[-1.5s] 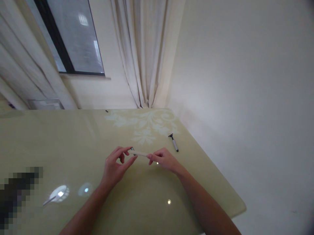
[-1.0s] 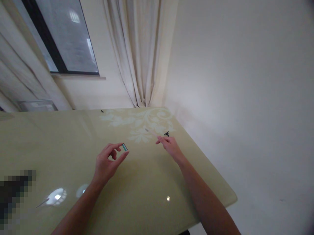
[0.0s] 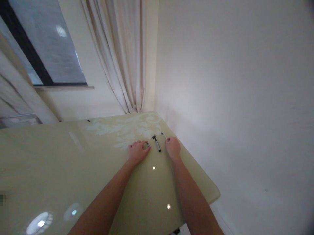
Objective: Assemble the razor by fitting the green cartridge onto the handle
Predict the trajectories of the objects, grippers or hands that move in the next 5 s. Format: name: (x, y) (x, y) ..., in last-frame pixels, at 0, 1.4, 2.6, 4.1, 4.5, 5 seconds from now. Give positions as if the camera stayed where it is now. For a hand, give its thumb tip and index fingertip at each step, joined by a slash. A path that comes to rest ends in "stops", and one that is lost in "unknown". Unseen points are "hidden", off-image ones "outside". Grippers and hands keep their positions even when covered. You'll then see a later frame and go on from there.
white toothbrush: (167, 140) (169, 142) (169, 142) (136, 147) (131, 151) (129, 152)
silver and black razor handle: (158, 144) (158, 144) (136, 150) (117, 155) (115, 156) (109, 156)
green razor cartridge: (147, 145) (147, 144) (105, 157) (99, 157) stops
green razor cartridge: (154, 136) (154, 136) (132, 144) (113, 146) (113, 147) (108, 147)
left hand: (149, 147)/(147, 143) (136, 176)/(141, 170) (106, 158)/(107, 154) (119, 164)/(121, 160) (119, 168)/(121, 162) (111, 162)/(109, 170)
right hand: (167, 140)/(166, 141) (119, 172)/(111, 168) (139, 152)/(137, 151) (137, 151)/(134, 150) (130, 160)/(129, 156) (127, 156)/(128, 154)

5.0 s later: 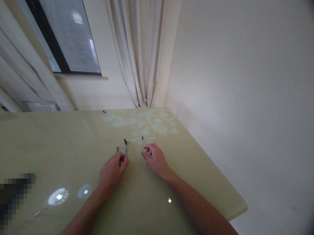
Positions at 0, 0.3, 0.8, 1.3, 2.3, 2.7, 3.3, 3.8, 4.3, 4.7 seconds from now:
silver and black razor handle: (127, 150) (144, 154) (142, 158) (143, 160) (177, 135) (175, 136) (156, 146) (142, 155) (145, 156) (149, 156)
green razor cartridge: (117, 150) (117, 150) (117, 150) (117, 150) (117, 150) (117, 150) (117, 150) (137, 160) (138, 161) (139, 159)
green razor cartridge: (126, 142) (143, 138) (134, 157) (135, 159) (170, 142) stops
left hand: (127, 156)/(124, 163) (143, 168)/(140, 172) (136, 161)/(137, 152) (136, 164)/(133, 155) (168, 146)/(166, 142) (164, 146)/(162, 141) (116, 151)/(115, 148) (139, 166)/(138, 156) (139, 167)/(139, 155) (136, 161)/(137, 154)
right hand: (142, 152)/(143, 150) (143, 146)/(140, 149) (140, 156)/(142, 166) (139, 158)/(143, 166) (178, 128)/(173, 132) (175, 129)/(171, 133) (154, 139)/(151, 145) (139, 156)/(135, 162) (140, 163)/(137, 163) (139, 160)/(139, 161)

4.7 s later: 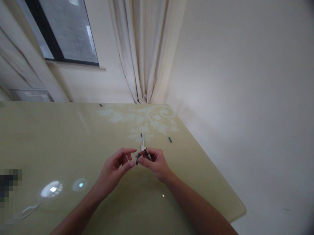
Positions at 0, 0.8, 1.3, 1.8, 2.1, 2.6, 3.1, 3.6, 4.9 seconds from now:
green razor cartridge: (138, 159) (132, 156) (130, 156) (131, 156) (130, 156) (131, 156) (131, 156) (131, 157) (138, 147)
left hand: (135, 160)/(136, 152) (131, 158)/(134, 151) (131, 162)/(133, 150) (132, 162)/(133, 150) (132, 162)/(131, 149) (133, 161)/(134, 150) (134, 162)/(133, 149) (133, 162)/(133, 152) (130, 155)/(131, 147)
right hand: (138, 159)/(137, 160) (142, 159)/(139, 153) (140, 161)/(137, 156) (140, 161)/(136, 157) (140, 161)/(136, 157) (139, 161)/(132, 157) (139, 158)/(134, 155) (138, 160)/(134, 158) (144, 148)/(141, 148)

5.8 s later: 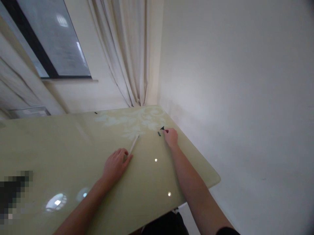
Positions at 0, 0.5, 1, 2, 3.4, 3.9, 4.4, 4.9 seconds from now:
white toothbrush: (132, 146) (140, 133) (169, 122) (160, 125) (132, 144) (134, 143) (134, 142) (131, 148)
green razor cartridge: (159, 134) (159, 134) (158, 134) (161, 154) (124, 155) (130, 156) (124, 153) (122, 151)
left hand: (131, 155)/(128, 156) (132, 140)/(132, 146) (159, 137)/(155, 131) (140, 155)/(141, 157) (125, 156)/(125, 153) (131, 162)/(131, 150) (126, 157)/(125, 150) (125, 155)/(122, 146)
right hand: (164, 130)/(163, 132) (139, 129)/(137, 136) (168, 120)/(163, 122) (159, 123)/(154, 127) (128, 150)/(131, 156) (132, 150)/(135, 155) (136, 143)/(132, 151) (133, 151)/(133, 154)

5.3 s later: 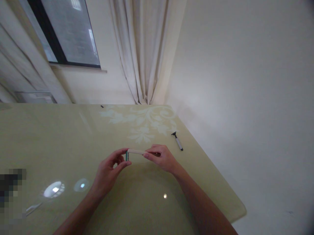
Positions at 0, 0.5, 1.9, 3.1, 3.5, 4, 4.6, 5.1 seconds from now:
white toothbrush: (143, 153) (141, 152) (142, 153) (139, 156) (141, 152) (141, 153) (135, 157) (136, 157)

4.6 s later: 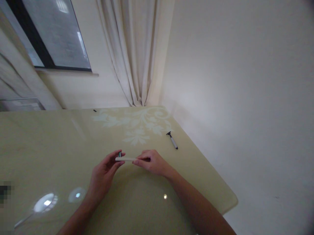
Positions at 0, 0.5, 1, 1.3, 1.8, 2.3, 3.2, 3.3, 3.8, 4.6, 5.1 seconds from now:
white toothbrush: (132, 159) (133, 159) (134, 158) (133, 158) (134, 157) (137, 153) (139, 152) (133, 156) (137, 153) stops
right hand: (136, 159)/(138, 163) (136, 159)/(138, 162) (137, 158)/(138, 161) (136, 159)/(137, 161) (135, 159)/(136, 161) (137, 158)/(138, 161) (138, 156)/(138, 157) stops

